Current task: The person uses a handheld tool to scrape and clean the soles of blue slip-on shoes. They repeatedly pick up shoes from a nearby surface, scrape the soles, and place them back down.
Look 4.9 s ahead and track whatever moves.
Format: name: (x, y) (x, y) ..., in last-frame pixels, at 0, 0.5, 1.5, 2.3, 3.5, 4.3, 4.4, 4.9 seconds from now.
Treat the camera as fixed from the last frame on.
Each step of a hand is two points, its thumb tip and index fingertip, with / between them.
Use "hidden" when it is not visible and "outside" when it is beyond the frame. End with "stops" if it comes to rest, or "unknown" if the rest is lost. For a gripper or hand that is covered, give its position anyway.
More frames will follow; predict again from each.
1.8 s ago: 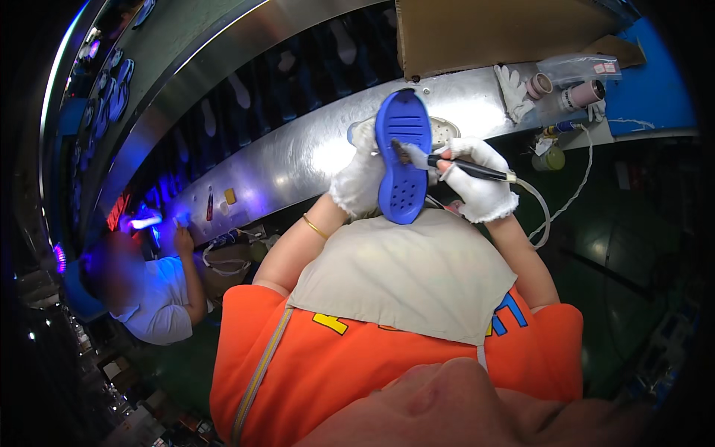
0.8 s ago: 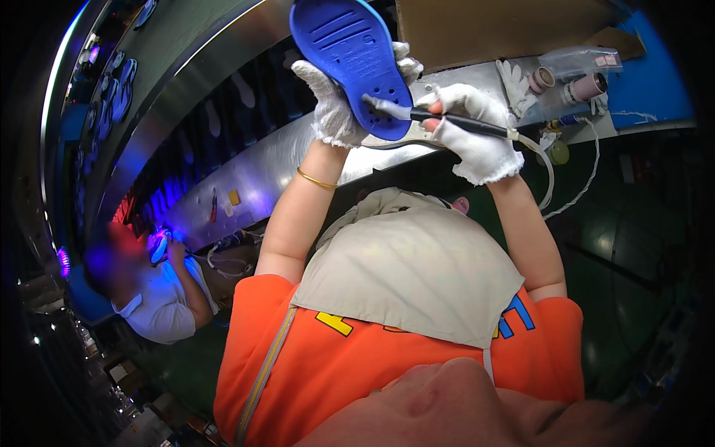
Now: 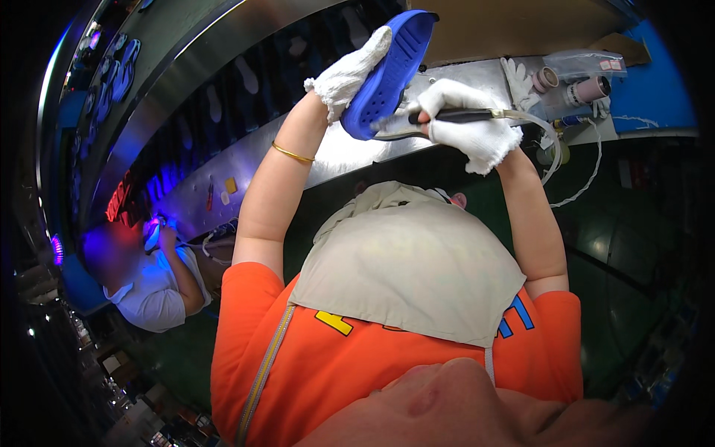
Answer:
black-handled brush tool with hose: (445, 116) (445, 101) (445, 109) (447, 110) (438, 130) (437, 118) (438, 112) (450, 116)
blue shoe sole: (388, 76) (382, 72) (396, 91) (369, 75) (364, 54) (401, 81) stops
left hand: (384, 32)/(406, 53) (380, 27)/(403, 47) (345, 64)/(409, 60) (313, 60)/(390, 47) (309, 46)/(384, 31) (375, 45)/(401, 64) (384, 47)/(406, 67) (364, 48)/(399, 66)
right hand: (429, 126)/(425, 118) (431, 110)/(429, 101) (423, 109)/(427, 90) (424, 113)/(424, 102) (420, 138)/(419, 128) (418, 133)/(414, 124) (421, 130)/(417, 120) (434, 128)/(428, 115)

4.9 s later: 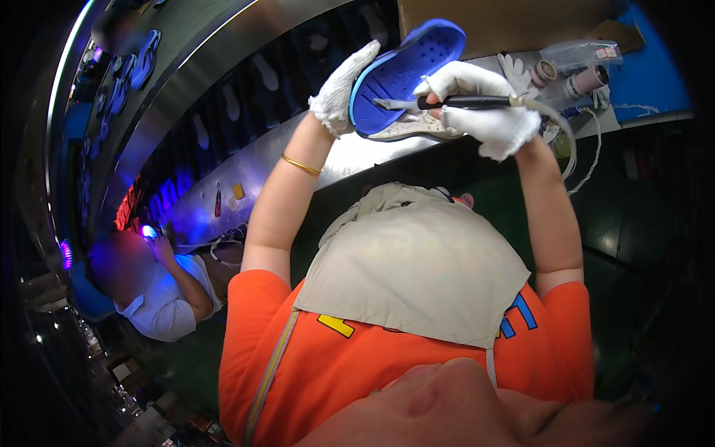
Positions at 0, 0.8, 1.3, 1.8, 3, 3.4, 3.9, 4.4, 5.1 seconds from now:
black-handled brush tool with hose: (452, 102) (442, 109) (452, 80) (438, 87) (455, 65) (435, 72) (449, 75) (437, 111) (451, 161)
blue shoe sole: (402, 76) (387, 78) (401, 82) (386, 76) outside outside hidden hidden hidden
blue shoe sole: hidden hidden hidden hidden (156, 44) (155, 24) (355, 96) (398, 123) (400, 150)
left hand: (369, 45)/(403, 61) (341, 69)/(399, 64) (359, 71)/(400, 61) (350, 62)/(396, 56) (151, 13)/(140, 18) (148, 25)/(141, 26) (293, 61)/(369, 50) (340, 82)/(389, 77) (356, 114)/(412, 119)
right hand: (438, 114)/(431, 101) (419, 119)/(419, 108) (425, 81)/(429, 70) (429, 89)/(426, 78) (437, 66)/(439, 52) (417, 74)/(420, 60) (427, 77)/(430, 57) (414, 114)/(420, 93) (430, 162)/(435, 153)

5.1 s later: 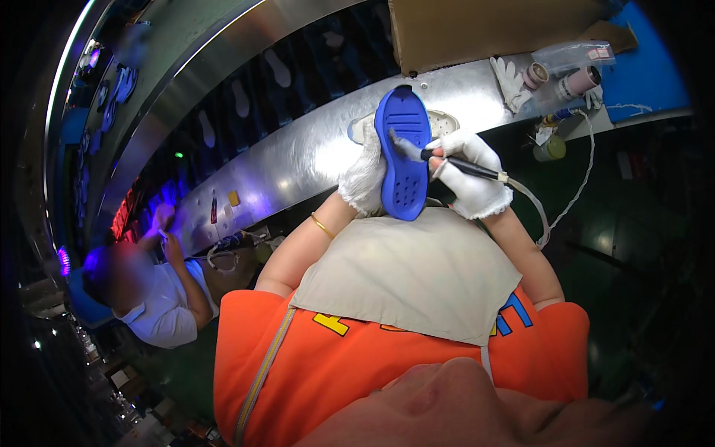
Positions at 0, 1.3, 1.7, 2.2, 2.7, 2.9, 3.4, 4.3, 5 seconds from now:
black-handled brush tool with hose: (452, 163) (433, 134) (425, 130) (427, 111) (444, 111) (457, 94) (428, 121) (434, 142) (438, 124)
blue shoe sole: (403, 153) (375, 75) (374, 88) (371, 89) (367, 106) (397, 109) (386, 99) (376, 70) (377, 62)
left hand: (362, 119)/(414, 123) (317, 57)/(394, 51) (365, 47)/(389, 67) (367, 45)/(388, 65) (337, 74)/(383, 76) (365, 83)/(403, 77) (333, 75)/(398, 68) (323, 73)/(394, 55) (324, 51)/(395, 45)
right hand: (433, 165)/(437, 156) (419, 147)/(415, 138) (409, 142)/(406, 132) (418, 123)/(417, 117) (428, 114)/(432, 99) (431, 95)/(436, 81) (414, 127)/(415, 107) (416, 141)/(419, 129) (424, 134)/(422, 122)

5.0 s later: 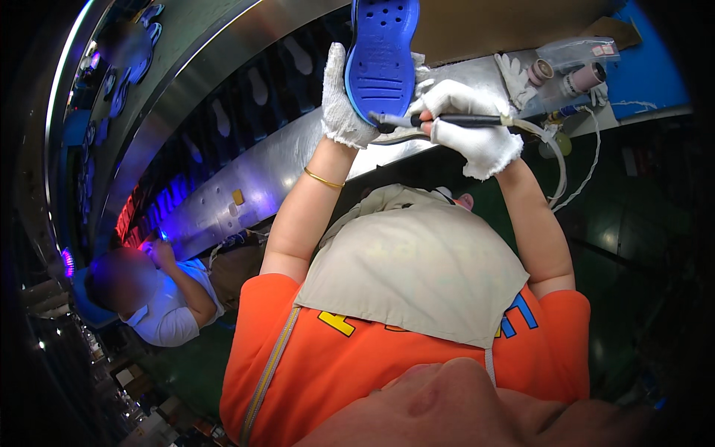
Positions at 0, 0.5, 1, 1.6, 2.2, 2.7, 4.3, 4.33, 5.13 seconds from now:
black-handled brush tool with hose: (445, 120) (446, 116) (441, 110) (457, 104) (452, 102) (455, 76) (452, 65) (452, 68) (454, 62)
blue shoe sole: (382, 58) (381, 54) (405, 80) (409, 89) (400, 78) (401, 79) outside outside hidden
blue shoe sole: hidden hidden hidden hidden hidden hidden (161, 34) (160, 37) (357, 90)
left hand: (328, 47)/(400, 41) (331, 36)/(397, 36) (383, 44)/(408, 65) (393, 49)/(416, 75) (354, 64)/(409, 64) (354, 67)/(413, 62) (149, 30)/(142, 31) (150, 36)/(141, 38) (292, 61)/(370, 49)
right hand: (431, 130)/(429, 118) (426, 126)/(429, 112) (422, 125)/(419, 119) (446, 117)/(442, 108) (425, 105)/(427, 96) (440, 68)/(441, 59) (436, 70)/(432, 55) (435, 71)/(431, 58) (440, 60)/(444, 42)

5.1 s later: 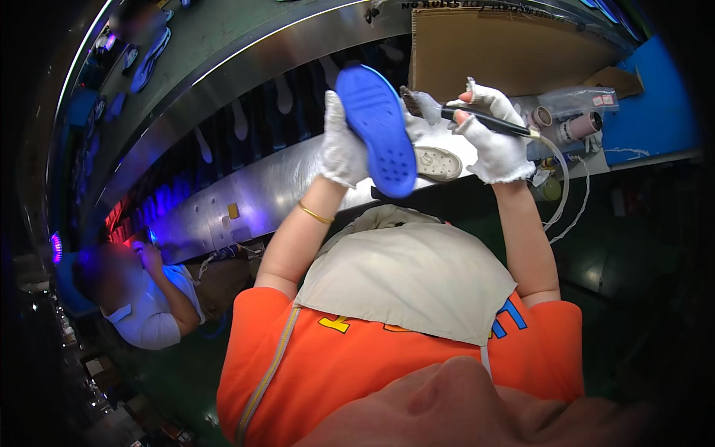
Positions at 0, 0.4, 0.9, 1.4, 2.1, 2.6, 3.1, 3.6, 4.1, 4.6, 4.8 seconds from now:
black-handled brush tool with hose: (469, 117) (441, 149) (446, 185) (446, 206) (435, 175) (436, 182) (431, 164) (442, 163) (457, 160) (444, 163) (428, 178)
blue shoe sole: (378, 130) (411, 154) (402, 173) (403, 169) (355, 111) (392, 121) (384, 128) (377, 130) (377, 148) (393, 146) (384, 135)
left hand: (322, 92)/(394, 92) (367, 122)/(412, 113) (363, 120)/(409, 129) (359, 139)/(417, 149) (282, 111)/(386, 82) (348, 95)/(411, 96) (383, 82)/(405, 107) (378, 81)/(398, 103) (351, 121)/(388, 121) (342, 111)/(404, 111) (337, 109)/(406, 110)
right hand: (458, 114)/(463, 97) (426, 146)/(432, 130) (430, 189)/(434, 173) (431, 208)/(433, 198) (419, 174)/(424, 164) (424, 196)/(422, 186) (419, 175)/(418, 169) (430, 174)/(427, 166) (437, 159)/(443, 144) (420, 165)/(426, 148) (410, 182)/(413, 166)

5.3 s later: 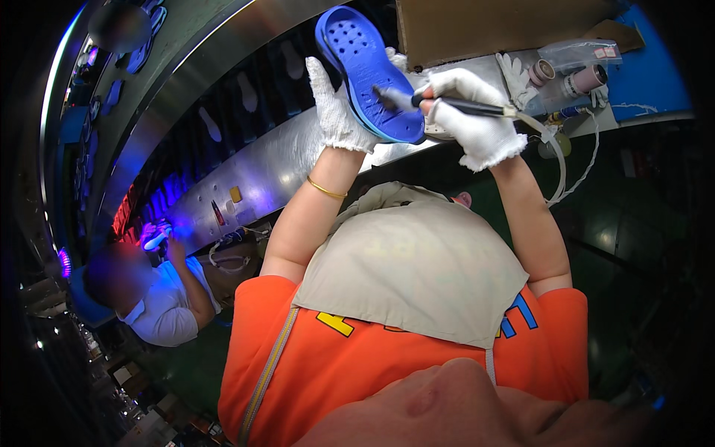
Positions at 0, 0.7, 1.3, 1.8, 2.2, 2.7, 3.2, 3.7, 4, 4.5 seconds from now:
black-handled brush tool with hose: (447, 105) (437, 123) (437, 129) (430, 120) (441, 112) (462, 109) (446, 110) (447, 85) (441, 71) (469, 81)
blue shoe sole: (370, 76) (373, 56) (372, 52) (384, 57) (404, 82) (402, 82) (388, 76) (391, 82) (385, 80) (345, 55)
left hand: (303, 67)/(382, 47) (317, 54)/(387, 37) (320, 41)/(392, 34) (338, 35)/(394, 41) (386, 45)/(412, 68) (371, 48)/(409, 69) (340, 68)/(397, 64) (342, 73)/(401, 62) (336, 67)/(402, 60) (288, 42)/(365, 38)
right hand: (428, 107)/(426, 95) (419, 127)/(419, 117) (422, 140)/(420, 129) (424, 130)/(420, 120) (427, 129)/(422, 118) (451, 119)/(445, 110) (424, 113)/(422, 101) (425, 79)/(425, 69) (425, 71)/(422, 63) (454, 89)/(449, 76)

